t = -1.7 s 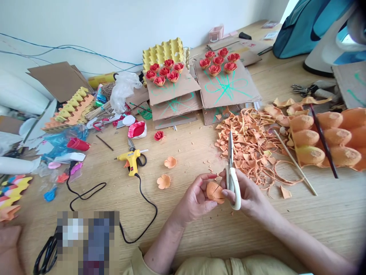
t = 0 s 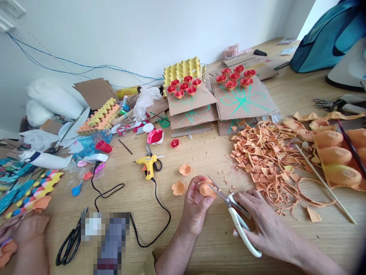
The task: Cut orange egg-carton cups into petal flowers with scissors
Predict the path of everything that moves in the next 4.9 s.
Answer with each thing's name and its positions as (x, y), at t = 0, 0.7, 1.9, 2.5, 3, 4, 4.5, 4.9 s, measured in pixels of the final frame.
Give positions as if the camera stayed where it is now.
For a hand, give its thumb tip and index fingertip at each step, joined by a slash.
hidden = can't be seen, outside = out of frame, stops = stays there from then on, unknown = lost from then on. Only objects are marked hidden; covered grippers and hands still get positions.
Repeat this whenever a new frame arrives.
white-handled scissors: (232, 208) (233, 208) (233, 212) (233, 213) (233, 212) (240, 190) (243, 209) (248, 201)
orange egg-carton cup: (208, 190) (211, 192) (210, 191) (210, 191) (210, 191) (223, 203) (216, 199) (216, 199)
left hand: (214, 198)/(205, 181) (220, 203)/(210, 183) (218, 204)/(210, 177) (215, 203)/(208, 177) (214, 203)/(207, 176) (226, 205)/(219, 195) (213, 200)/(218, 187) (218, 199)/(217, 195)
right hand: (232, 226)/(237, 219) (233, 229)/(233, 212) (234, 232)/(239, 221) (235, 230)/(237, 222) (234, 223)/(237, 222) (233, 210)/(235, 205) (246, 210)/(243, 231) (249, 205)/(243, 220)

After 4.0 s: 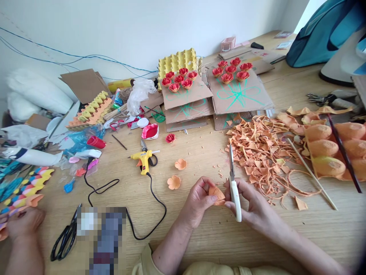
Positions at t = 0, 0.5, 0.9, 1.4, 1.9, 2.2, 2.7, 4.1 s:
white-handled scissors: (233, 183) (236, 201) (240, 193) (230, 193) (229, 192) (228, 192) (228, 195) (230, 202)
orange egg-carton cup: (217, 196) (210, 192) (210, 191) (208, 184) (207, 183) (207, 184) (212, 187) (216, 190)
left hand: (220, 197)/(213, 188) (207, 193)/(212, 181) (212, 192)/(211, 188) (206, 184)/(205, 187) (205, 183)/(204, 185) (207, 185)/(206, 186) (212, 188)/(214, 189) (213, 192)/(216, 195)
right hand: (226, 202)/(228, 197) (239, 201)/(235, 221) (241, 196)/(236, 210) (233, 202)/(237, 205) (232, 201)/(232, 195) (231, 200)/(232, 194) (230, 206)/(230, 195) (231, 215)/(234, 210)

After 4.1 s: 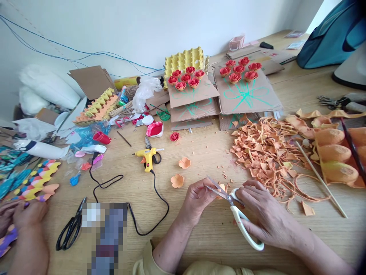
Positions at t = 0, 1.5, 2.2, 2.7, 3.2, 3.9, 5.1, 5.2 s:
white-handled scissors: (234, 203) (233, 205) (236, 198) (240, 184) (248, 177) (244, 185) (229, 197) (230, 196)
orange egg-carton cup: (221, 190) (216, 193) (215, 193) (225, 207) (226, 197) (221, 188) (209, 182) (210, 183)
left hand: (218, 192)/(220, 195) (217, 197)/(216, 199) (213, 191)/(214, 191) (230, 207)/(226, 196) (233, 211)/(227, 182) (228, 199)/(219, 177) (219, 193)/(208, 174) (221, 194)/(209, 175)
right hand: (235, 217)/(238, 212) (234, 218)/(240, 213) (236, 204)/(238, 204) (233, 204)/(232, 197) (236, 196)/(236, 187) (231, 200)/(236, 196) (228, 210)/(231, 199) (228, 211)/(231, 197)

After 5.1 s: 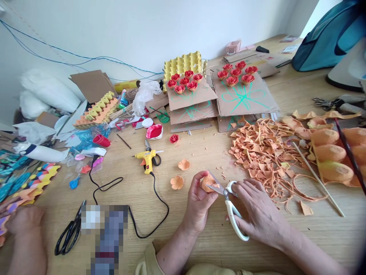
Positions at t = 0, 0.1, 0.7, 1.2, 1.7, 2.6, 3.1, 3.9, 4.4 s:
white-handled scissors: (229, 198) (229, 197) (230, 200) (230, 201) (231, 202) (231, 203) (235, 193) (243, 178) (245, 178)
orange egg-carton cup: (208, 183) (209, 184) (208, 184) (209, 181) (208, 182) (207, 183) (207, 182) (222, 196) (223, 196)
left hand: (218, 194)/(207, 175) (220, 194)/(208, 176) (219, 195)/(208, 176) (217, 193)/(206, 173) (217, 194)/(207, 174) (214, 194)/(203, 170) (212, 191)/(205, 172) (219, 192)/(214, 188) (224, 198)/(220, 184)
right hand: (228, 211)/(231, 200) (228, 212)/(230, 198) (229, 215)/(236, 207) (230, 213)/(241, 213) (231, 215)/(233, 206) (231, 214)/(243, 216) (234, 201)/(237, 206) (231, 196)/(231, 186) (232, 196)/(231, 185)

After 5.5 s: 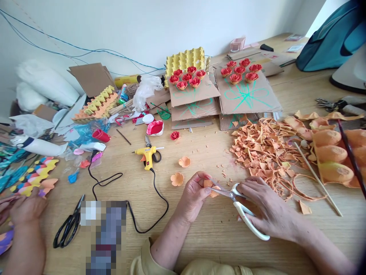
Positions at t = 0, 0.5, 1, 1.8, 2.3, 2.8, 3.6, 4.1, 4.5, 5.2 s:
white-handled scissors: (237, 200) (237, 203) (236, 204) (235, 206) (234, 207) (234, 207) (242, 193) (240, 197) (244, 195) (238, 204)
left hand: (213, 190)/(209, 180) (217, 193)/(212, 183) (217, 195)/(212, 182) (217, 199)/(212, 181) (217, 201)/(211, 180) (215, 202)/(210, 179) (205, 179)/(207, 176) (209, 184)/(206, 177) (205, 181)/(204, 179) (201, 176)/(204, 178)
right hand: (235, 211)/(243, 208) (235, 215)/(239, 207) (236, 215)/(240, 210) (237, 217)/(243, 212) (235, 219)/(243, 213) (236, 216)/(243, 215) (238, 199)/(248, 208) (234, 202)/(247, 212) (239, 200)/(250, 212) (233, 210)/(240, 216)

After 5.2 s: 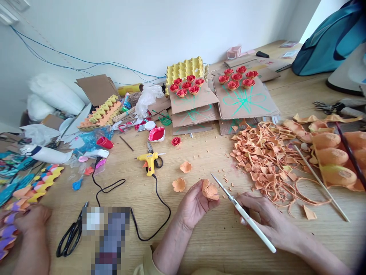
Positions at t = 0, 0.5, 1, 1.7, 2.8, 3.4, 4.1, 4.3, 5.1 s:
white-handled scissors: (240, 209) (237, 205) (233, 200) (234, 202) (235, 207) (234, 208) (234, 208) (234, 208) (239, 208)
orange egg-carton cup: (210, 191) (213, 185) (212, 186) (218, 191) (222, 196) (222, 199) (220, 200) (220, 201) (215, 204)
left hand: (203, 181)/(206, 184) (211, 185)/(215, 190) (211, 186)/(211, 189) (216, 191)/(219, 194) (218, 195)/(222, 199) (221, 200)/(221, 203) (219, 200)/(218, 203) (218, 201)/(217, 204) (217, 200)/(214, 189)
right hand: (235, 216)/(243, 222) (235, 212)/(245, 219) (236, 207)/(240, 210) (237, 210)/(238, 207) (236, 219)/(240, 214) (235, 219)/(241, 217) (235, 219)/(242, 217) (236, 219)/(243, 218) (236, 215)/(247, 223)

